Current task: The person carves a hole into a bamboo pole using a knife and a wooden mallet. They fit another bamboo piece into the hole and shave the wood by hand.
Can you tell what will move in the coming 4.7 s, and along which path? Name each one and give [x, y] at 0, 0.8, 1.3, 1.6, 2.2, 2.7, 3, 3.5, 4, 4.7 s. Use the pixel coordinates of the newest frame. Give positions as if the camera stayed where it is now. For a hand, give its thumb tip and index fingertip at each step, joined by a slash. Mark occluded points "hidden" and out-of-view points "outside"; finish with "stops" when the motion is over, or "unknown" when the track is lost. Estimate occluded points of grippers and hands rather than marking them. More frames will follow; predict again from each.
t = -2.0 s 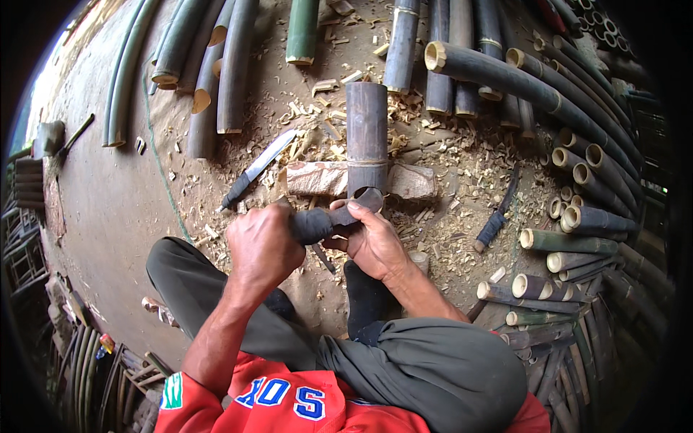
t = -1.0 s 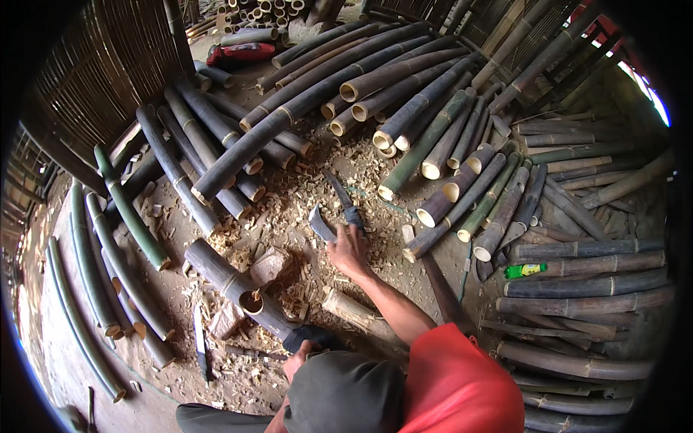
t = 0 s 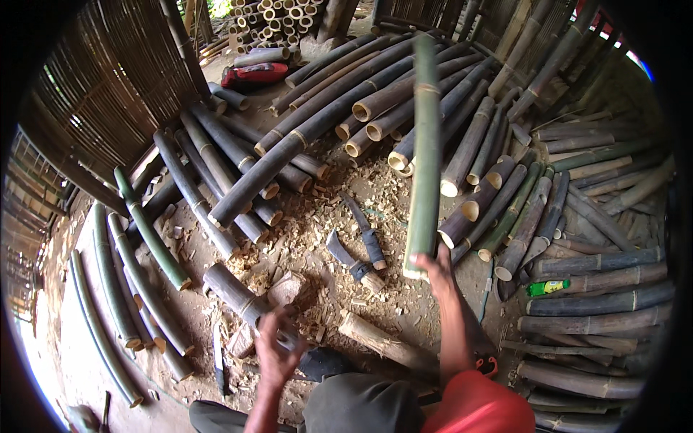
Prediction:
curved carving knife with cloth-wrapped wooden handle: [354, 265] [354, 265] [354, 265] [354, 265] [354, 265] [354, 265] [354, 265] [354, 265] [350, 268] [277, 314]
long olive-green bamboo pole with tapered end: [427, 157] [149, 313] [183, 301] [284, 329] [253, 323] [239, 304] [224, 270] [174, 322] [209, 363] [209, 363]
left hand: [303, 336]/[292, 313] [216, 339]/[208, 319] [249, 330]/[217, 294] [314, 342]/[250, 328] [278, 332]/[233, 314] [276, 357]/[258, 301] [268, 354]/[246, 298] [184, 311]/[175, 317] [247, 335]/[215, 318] [283, 298]/[247, 272]
right hand: [418, 253]/[420, 234] [307, 320]/[309, 330] [305, 382]/[286, 357] [284, 338]/[269, 302] [275, 324]/[260, 289] unknown

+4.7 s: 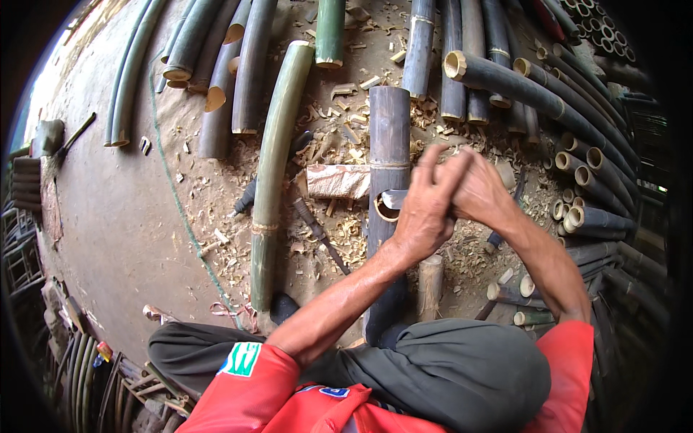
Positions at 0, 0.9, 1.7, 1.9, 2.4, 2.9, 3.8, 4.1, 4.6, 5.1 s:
curved carving knife with cloth-wrapped wooden handle: [403, 199] [441, 175] [438, 249] [420, 250] [443, 249] [379, 275] [408, 269] [377, 274] [392, 220] [334, 234]
left hand: [441, 203]/[457, 151] [432, 187]/[429, 126] [442, 263]/[466, 216] [425, 260]/[451, 229] [438, 266]/[452, 232] [364, 314]/[354, 268] [414, 301]/[389, 284] [385, 306]/[363, 285] [360, 244]/[358, 226] [314, 265]/[309, 250]
right hand: [426, 194]/[433, 175] [430, 177]/[424, 160] [428, 242]/[431, 228] [420, 233]/[421, 215] [425, 257]/[419, 231] [406, 240]/[382, 248] [399, 225]/[398, 246] [377, 236]/[375, 252] [393, 205]/[376, 205] [361, 216]/[346, 228]

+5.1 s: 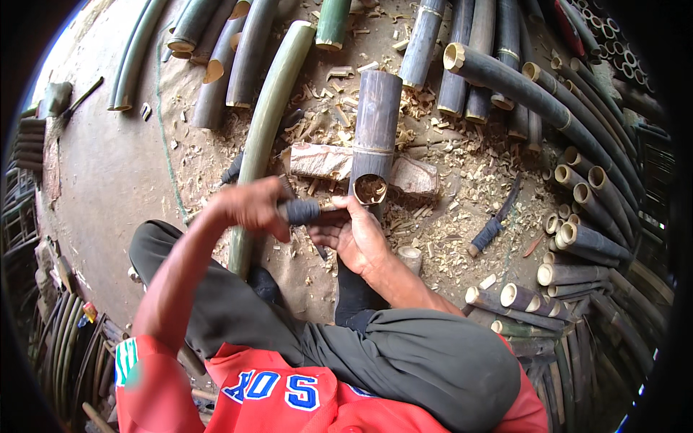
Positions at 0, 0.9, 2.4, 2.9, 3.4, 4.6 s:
curved carving knife with cloth-wrapped wooden handle: [310, 213] [330, 200] [420, 160] [413, 242] [402, 247] [416, 213]
left hand: [286, 242]/[285, 227] [302, 207]/[300, 201] [409, 185]/[401, 122] [417, 253]/[443, 213] [391, 258]/[425, 238] [437, 222]/[435, 147]
right hand: [339, 199]/[324, 209] [359, 187]/[337, 188] [399, 164]/[405, 158] [397, 242]/[397, 224] [394, 245]/[395, 225] [425, 226]/[419, 203]

